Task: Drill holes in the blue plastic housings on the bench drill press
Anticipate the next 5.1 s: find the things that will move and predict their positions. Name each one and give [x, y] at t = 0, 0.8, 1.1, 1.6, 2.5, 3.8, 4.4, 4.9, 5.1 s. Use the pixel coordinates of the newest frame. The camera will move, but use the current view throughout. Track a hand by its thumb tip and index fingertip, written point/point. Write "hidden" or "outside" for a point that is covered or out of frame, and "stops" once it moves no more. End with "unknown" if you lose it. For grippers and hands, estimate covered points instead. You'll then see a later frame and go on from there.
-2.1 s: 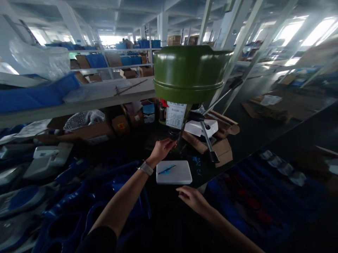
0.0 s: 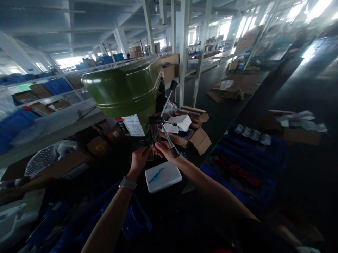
metal chuck key: [155, 146] [156, 141] [166, 151] [171, 158] [173, 148] [164, 148] [155, 145] [155, 140] hidden
drill bit with blue wrap: [156, 175] [156, 175] [156, 175] [158, 174] [152, 153] stops
left hand: [151, 148]/[153, 148] [147, 158]/[149, 161] [139, 177]/[139, 178] [156, 178]/[158, 179] [155, 157]/[153, 157] stops
right hand: [156, 142]/[156, 150] [160, 145]/[154, 142] [167, 152]/[165, 149] [175, 155]/[171, 155] [171, 150]/[167, 148] [165, 150]/[163, 148] [155, 150]/[151, 148] [158, 147]/[154, 136] [159, 147]/[153, 146]

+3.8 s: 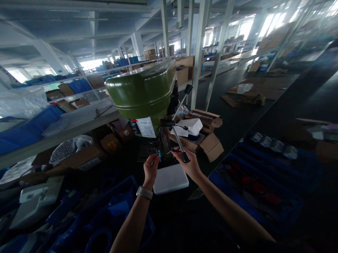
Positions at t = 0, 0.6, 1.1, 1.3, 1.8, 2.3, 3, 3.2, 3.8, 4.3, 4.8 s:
metal chuck key: [172, 151] [163, 147] [164, 142] hidden hidden hidden hidden hidden [177, 145] [168, 142] [166, 143]
right hand: [173, 153]/[171, 150] [164, 152]/[160, 150] [166, 149]/[164, 138] [167, 150]/[161, 147] [168, 150]/[164, 147] [166, 150]/[165, 143] [162, 154]/[165, 149] [165, 152]/[165, 150] [173, 145]/[173, 148] [168, 143]/[166, 145] [168, 142]/[166, 147]

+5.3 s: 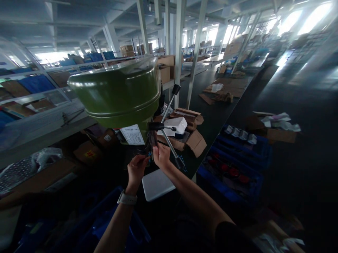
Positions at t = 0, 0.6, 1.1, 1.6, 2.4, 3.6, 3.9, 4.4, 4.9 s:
metal chuck key: [153, 146] [157, 144] [166, 156] [174, 168] [35, 134] [37, 133] stops
drill bit with blue wrap: [148, 160] hidden hidden hidden hidden hidden hidden hidden [155, 159]
blue plastic housing: hidden hidden hidden hidden hidden [85, 191] [128, 203] [156, 175] [158, 165]
left hand: [149, 158]/[147, 158] [151, 158]/[150, 159] [155, 163]/[148, 154] [153, 161]/[153, 160] [120, 199]/[122, 200] [92, 196]/[64, 197] [131, 217]/[108, 206] [153, 186]/[147, 169] [155, 171]/[149, 160]
right hand: [155, 147]/[152, 151] [158, 142]/[156, 149] [175, 140]/[169, 148] [174, 164]/[174, 173] [44, 132]/[47, 132] [134, 206]/[136, 191] [133, 209]/[136, 188] [163, 181]/[162, 167] [163, 169]/[163, 159]

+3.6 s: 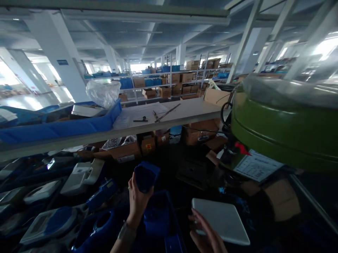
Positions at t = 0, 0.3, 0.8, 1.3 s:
blue plastic housing: [146, 176] [185, 218] [217, 206] [220, 195]
left hand: [150, 185]/[134, 172] [185, 237]/[164, 205] [217, 220]/[206, 192] [217, 201]/[207, 182]
right hand: [193, 228]/[191, 209] [195, 233]/[194, 207] [227, 221]/[225, 201] [227, 205]/[227, 191]

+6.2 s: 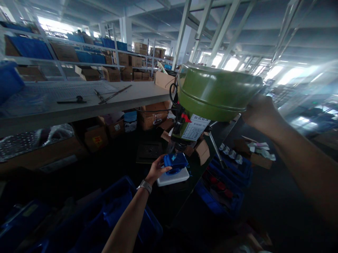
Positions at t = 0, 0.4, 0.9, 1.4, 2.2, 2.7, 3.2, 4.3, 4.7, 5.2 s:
blue plastic housing: [175, 162] [176, 163] [175, 162] [175, 162] [175, 163] [174, 164] [175, 165] [177, 168] [178, 178] [117, 186]
left hand: [172, 168]/[167, 155] [172, 168]/[167, 155] [171, 168]/[167, 155] [171, 168]/[167, 156] [171, 167]/[167, 155] [170, 170]/[165, 158] [172, 171]/[166, 159] [174, 177]/[168, 162] [171, 188]/[163, 172] [106, 191]/[101, 190]
right hand: [234, 100]/[230, 104] [239, 100]/[236, 103] [243, 104]/[238, 107] [247, 109]/[240, 111] [248, 110]/[240, 112] unknown

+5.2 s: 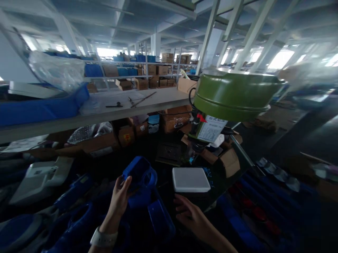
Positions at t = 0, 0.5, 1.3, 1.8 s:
blue plastic housing: [139, 174] [125, 160] hidden hidden
blue plastic housing: hidden [140, 195] [134, 190] [180, 185]
left hand: [131, 176]/[128, 175] [121, 159]/[115, 157] [130, 197]/[125, 172] [175, 196]/[169, 173]

